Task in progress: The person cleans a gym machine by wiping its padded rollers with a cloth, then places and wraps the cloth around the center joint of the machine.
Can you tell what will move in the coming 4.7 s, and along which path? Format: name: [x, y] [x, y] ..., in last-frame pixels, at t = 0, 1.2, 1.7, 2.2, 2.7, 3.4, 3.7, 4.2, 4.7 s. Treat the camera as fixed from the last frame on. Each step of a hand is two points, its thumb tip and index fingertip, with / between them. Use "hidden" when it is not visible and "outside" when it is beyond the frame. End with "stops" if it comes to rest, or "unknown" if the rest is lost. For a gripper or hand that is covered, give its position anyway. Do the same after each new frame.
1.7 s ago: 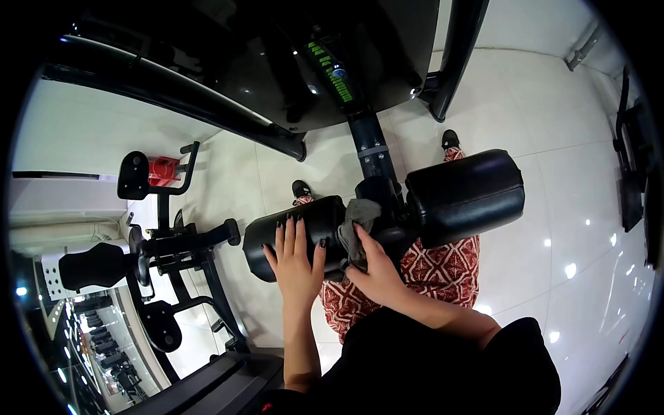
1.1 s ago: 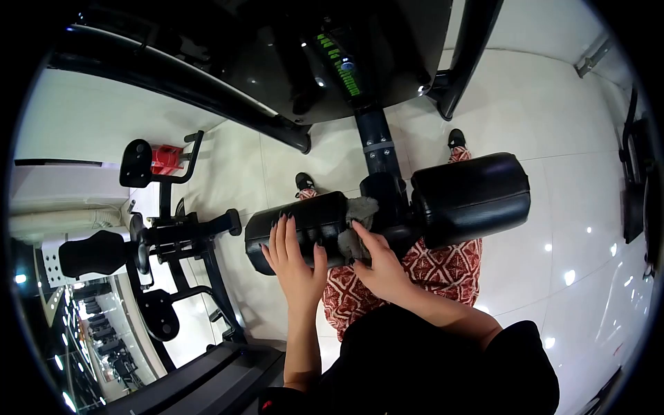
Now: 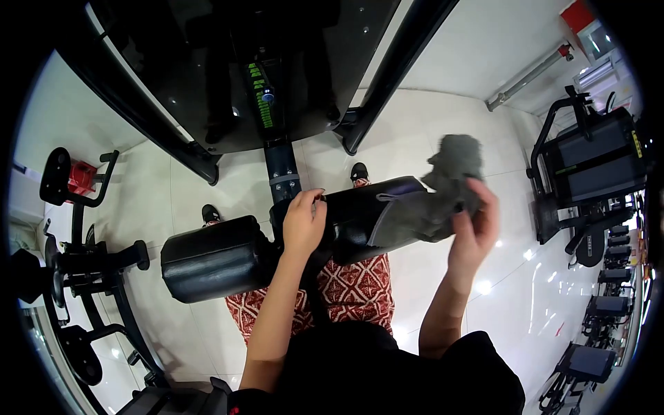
gray cleaning cloth: [438, 199] [468, 191] [410, 203] [384, 213] [388, 216] [412, 214] [393, 216] [429, 210] [409, 221]
right hand: [457, 209]/[470, 180] [534, 180]/[545, 164] [441, 199]/[439, 174] [366, 206]/[368, 178] [339, 213]/[346, 190] [382, 202]/[390, 184] [331, 219]/[334, 198] [388, 195]/[393, 180] [331, 222]/[334, 206]

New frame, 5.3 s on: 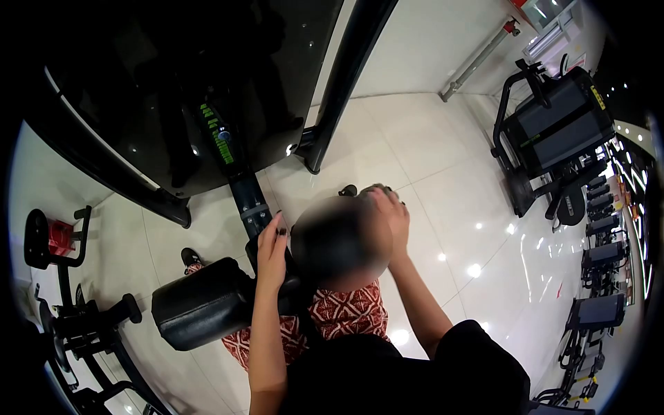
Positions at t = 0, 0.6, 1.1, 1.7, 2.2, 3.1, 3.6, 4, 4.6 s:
gray cleaning cloth: [382, 213] [355, 244] [370, 231] [354, 243] [370, 236] [348, 244] [363, 238] [347, 241] [368, 235]
left hand: [275, 230]/[283, 220] [281, 231]/[295, 226] [290, 228]/[288, 221] [272, 225]/[290, 225] [268, 228]/[290, 227] [283, 226]/[295, 223] [269, 224]/[278, 216] [293, 234]/[290, 222] [286, 243]/[297, 230]
right hand: [363, 213]/[371, 195] [333, 242]/[330, 219] [358, 210]/[364, 190] [319, 263]/[312, 234] [366, 205]/[367, 189] [342, 222]/[341, 208] [355, 217]/[356, 199] [310, 256]/[305, 234] [370, 208]/[371, 196]

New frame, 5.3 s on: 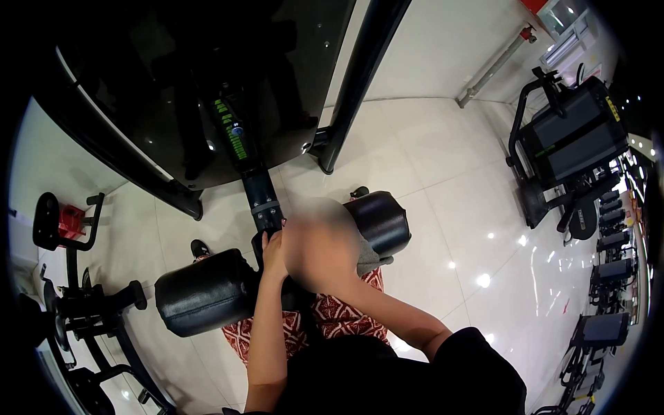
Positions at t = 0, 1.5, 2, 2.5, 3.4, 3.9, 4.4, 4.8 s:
gray cleaning cloth: [361, 249] [351, 253] [336, 260] [358, 245] [341, 256] [373, 239] [366, 248] [356, 244]
left hand: [294, 233]/[296, 225] [295, 231]/[297, 225] [283, 223]/[298, 224] [282, 227]/[296, 227] [291, 226]/[297, 222] [292, 230]/[295, 220] [296, 234]/[296, 220] [296, 234]/[296, 221]
right hand: [299, 246]/[300, 229] [308, 247]/[309, 228] [310, 233]/[312, 223] [367, 207]/[368, 203] [333, 222]/[333, 216] [390, 203]/[386, 190] [376, 242]/[385, 184] [356, 223]/[346, 198]

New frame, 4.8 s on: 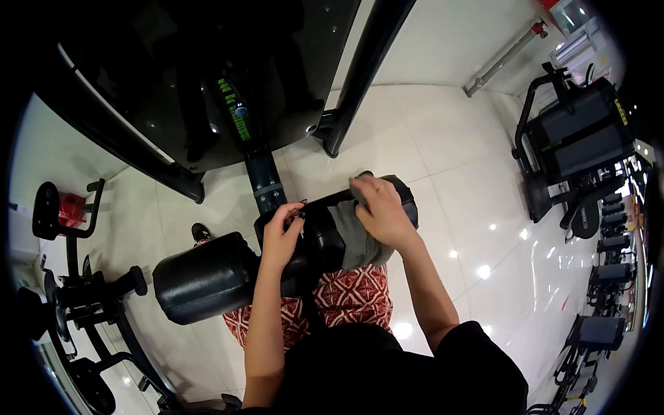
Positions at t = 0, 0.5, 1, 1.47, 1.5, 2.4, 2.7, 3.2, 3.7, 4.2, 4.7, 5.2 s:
gray cleaning cloth: [363, 230] [363, 230] [368, 226] [388, 227] [387, 228] [362, 246] [353, 244] [372, 248] [394, 201] [409, 187] [394, 212] [405, 209]
left hand: [301, 218]/[300, 205] [304, 222]/[304, 205] [307, 221]/[305, 203] [307, 223]/[306, 205] [307, 224]/[306, 205] [311, 225]/[307, 202] [313, 230]/[308, 203] [314, 223]/[307, 203] stops
right hand: [363, 207]/[354, 181] [341, 226]/[345, 197] [407, 199]/[407, 205] [442, 187]/[434, 187] [431, 193]/[425, 191] [339, 251]/[335, 237] [337, 245]/[336, 235] [381, 215]/[384, 207] [468, 127]/[476, 106] [390, 194]/[388, 188] [339, 237]/[339, 222] [348, 220]/[351, 211]

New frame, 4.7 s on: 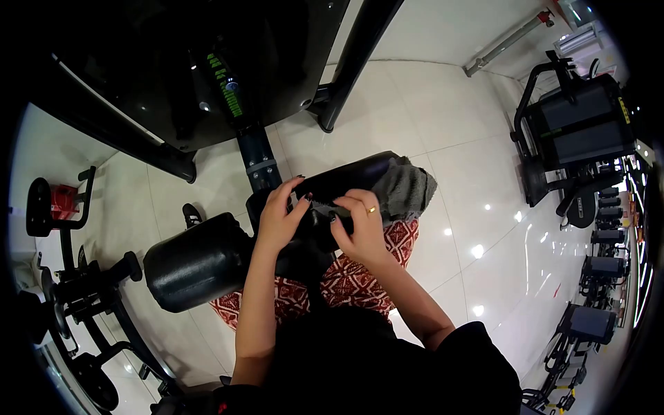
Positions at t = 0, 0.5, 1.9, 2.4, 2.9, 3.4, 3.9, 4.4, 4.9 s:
gray cleaning cloth: [394, 192] [406, 189] [399, 198] [402, 197] [401, 200] [401, 202] [399, 204] [404, 201] [405, 203]
right hand: [336, 217]/[336, 201] [346, 199]/[349, 190] [329, 211]/[330, 201] [341, 204]/[344, 194] unknown

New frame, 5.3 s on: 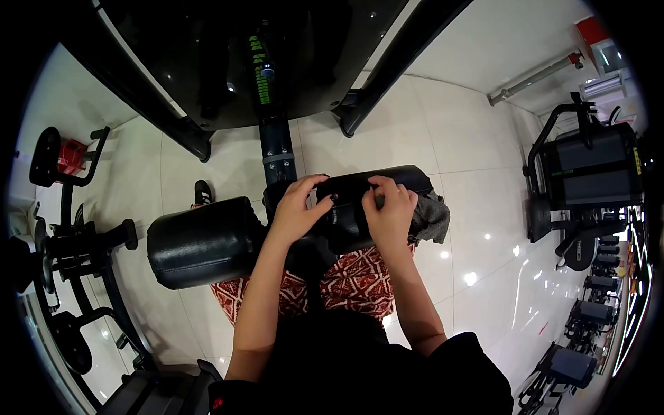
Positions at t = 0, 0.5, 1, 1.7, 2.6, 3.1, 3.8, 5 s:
right hand: [369, 192]/[371, 181] [365, 194]/[366, 185] [376, 191]/[376, 180] [372, 194]/[373, 180] [371, 198]/[370, 187] [379, 191]/[377, 178] [376, 193]/[374, 181] [383, 189]/[381, 176]

